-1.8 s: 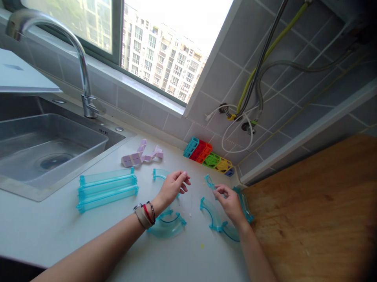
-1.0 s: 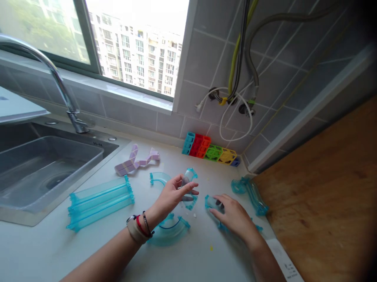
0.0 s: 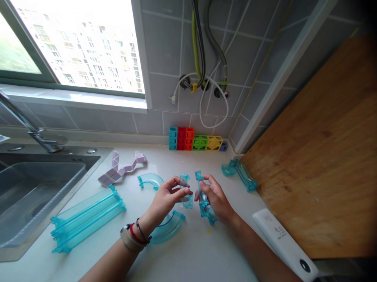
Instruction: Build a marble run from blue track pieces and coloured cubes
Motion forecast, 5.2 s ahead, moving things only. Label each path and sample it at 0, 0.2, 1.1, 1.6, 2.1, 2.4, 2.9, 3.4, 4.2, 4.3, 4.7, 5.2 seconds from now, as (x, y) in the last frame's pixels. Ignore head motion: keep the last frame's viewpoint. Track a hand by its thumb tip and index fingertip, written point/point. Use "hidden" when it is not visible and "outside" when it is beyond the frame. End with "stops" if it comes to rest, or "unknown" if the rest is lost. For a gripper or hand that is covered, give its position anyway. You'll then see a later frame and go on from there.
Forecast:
curved blue track piece: (186, 191) (187, 191) (180, 199) (183, 185) (186, 184) (186, 184) (213, 170) (234, 194) (238, 183) stops
curved blue track piece: (202, 193) (202, 195) (186, 200) (188, 189) (191, 185) (191, 185) (215, 172) (233, 197) (236, 187) stops
curved blue track piece: (211, 215) (211, 215) (211, 215) (211, 215) (211, 215) (211, 215) (211, 215) (211, 215) (210, 212) (211, 207) (196, 212) (196, 212)
curved blue track piece: (169, 230) (169, 230) (169, 230) (169, 230) (169, 230) (169, 230) (169, 230) (169, 230) (169, 230) (169, 230) (169, 230) (183, 232)
left hand: (190, 188)/(184, 188) (190, 187)/(185, 188) (183, 180)/(187, 187) (180, 176)/(182, 180) (187, 184)/(182, 185) (185, 182)/(179, 184) (181, 177)/(184, 180) (182, 179)/(183, 184) (181, 178)/(182, 183) (181, 179)/(181, 182) (177, 177)/(180, 180) (183, 180)/(185, 186)
right hand: (202, 182)/(200, 182) (200, 184)/(199, 183) (194, 207)/(180, 209) (202, 195)/(199, 180) (191, 199)/(191, 186) (190, 199)/(191, 185) (214, 175)/(218, 167) (234, 191)/(238, 183) (215, 205)/(221, 191) (209, 205)/(219, 185) (188, 227)/(180, 208) (187, 247)/(173, 233)

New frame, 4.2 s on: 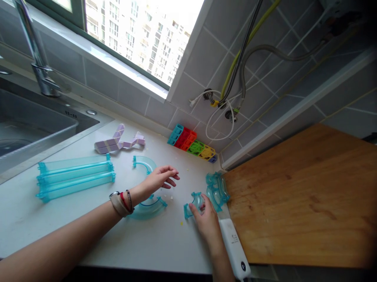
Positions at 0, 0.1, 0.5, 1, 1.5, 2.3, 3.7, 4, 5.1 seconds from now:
curved blue track piece: (195, 205) (196, 202) (193, 199) (193, 199) (193, 199) (185, 183) (187, 174) (186, 175) (194, 190)
curved blue track piece: (148, 211) (148, 211) (148, 211) (162, 217) (208, 194) (214, 199) stops
left hand: (180, 171)/(177, 175) (180, 171)/(177, 174) (177, 168)/(176, 172) (179, 173)/(177, 178) (180, 174)/(178, 180) (183, 184)/(182, 180) (179, 170)/(177, 172) (179, 170)/(175, 173) (177, 168)/(174, 170)
right hand: (195, 203)/(202, 194) (189, 202)/(202, 189) (169, 213)/(169, 195) (164, 229)/(156, 213) (197, 195)/(206, 187) (183, 182)/(181, 173) (189, 182)/(185, 175) (188, 182)/(183, 176) (192, 195)/(191, 190)

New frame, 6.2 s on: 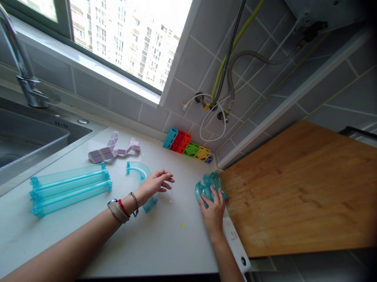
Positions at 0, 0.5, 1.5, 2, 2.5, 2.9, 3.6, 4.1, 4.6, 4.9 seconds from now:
curved blue track piece: (150, 204) (150, 204) (155, 185) (176, 171) (176, 174) (175, 176) (175, 177) (177, 180) stops
curved blue track piece: (138, 168) (138, 168) (138, 168) (159, 163) (155, 169) (156, 171) (165, 172) (173, 174) (173, 175) (174, 178)
left hand: (174, 174)/(172, 178) (173, 173)/(171, 178) (148, 154)/(153, 160) (156, 171)/(158, 158) (154, 171)/(155, 164) (150, 174)/(154, 170) (167, 173)/(165, 164) (173, 180)/(169, 172) (173, 177)/(170, 174) (174, 178)/(168, 175)
right hand: (201, 199)/(200, 196) (203, 200)/(206, 192) (157, 196)/(154, 186) (182, 176)/(176, 175) (188, 174)/(180, 173) (183, 173)/(175, 174) (169, 182)/(171, 173) (175, 178)/(171, 175) (177, 176)/(173, 174) (174, 176)/(173, 180)

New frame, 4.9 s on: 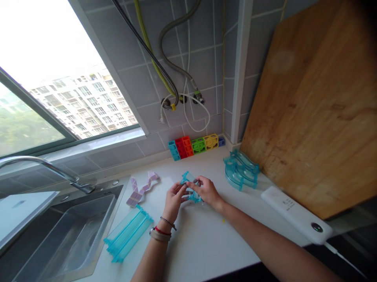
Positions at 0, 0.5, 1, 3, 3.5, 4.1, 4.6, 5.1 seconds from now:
curved blue track piece: (193, 188) (197, 185) (206, 180) (182, 219) stops
curved blue track piece: (190, 186) (198, 183) (208, 179) (215, 197) stops
straight blue track piece: (125, 229) (125, 229) (125, 229) (125, 229) (129, 230) (172, 197) (200, 177) (200, 176)
straight blue track piece: (133, 239) (133, 239) (133, 239) (133, 239) (137, 239) (174, 205) (198, 180) (197, 179)
right hand: (189, 183)/(193, 186) (198, 181)/(201, 174) (215, 171)/(206, 175) (134, 232)/(130, 233) (134, 228)/(136, 226) (177, 199)/(178, 196) (203, 178)/(202, 174) (200, 173)/(204, 176)

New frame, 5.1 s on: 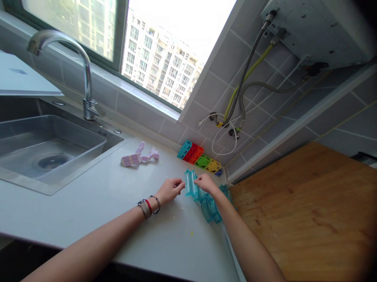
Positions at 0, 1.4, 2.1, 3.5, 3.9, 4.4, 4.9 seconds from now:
straight blue track piece: (194, 184) (194, 187) (197, 185) (206, 187) stops
straight blue track piece: (189, 185) (186, 188) (183, 189) (186, 185) (187, 188) (205, 176) (206, 181)
left hand: (185, 184)/(184, 190) (187, 185)/(186, 181) (186, 189)/(183, 187) (184, 181)/(186, 182) (185, 178)/(186, 182) (176, 171)/(180, 179) (175, 170)/(179, 179)
right hand: (195, 183)/(197, 186) (193, 187)/(195, 192) (194, 180)/(199, 178) (203, 184)/(200, 171) (193, 190)/(187, 181) (206, 179)/(205, 172) (206, 181)/(206, 177)

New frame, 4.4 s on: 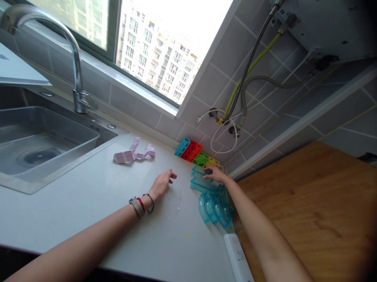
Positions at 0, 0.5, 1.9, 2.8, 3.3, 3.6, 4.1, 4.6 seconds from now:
purple and white snake puzzle: (133, 153) (133, 153) (134, 152) (173, 189) (166, 182) stops
left hand: (172, 170)/(177, 178) (172, 168)/(175, 178) (156, 159)/(159, 150) (171, 207)/(181, 200) (168, 193)/(174, 185) (167, 198)/(176, 187) (169, 196)/(171, 193) (168, 196)/(173, 190)
right hand: (204, 179)/(203, 171) (204, 181)/(204, 176) (170, 195)/(166, 196) (183, 186)/(176, 188) (175, 195)/(175, 188) (172, 198)/(172, 190) (173, 199)/(169, 190) (173, 194)/(171, 191)

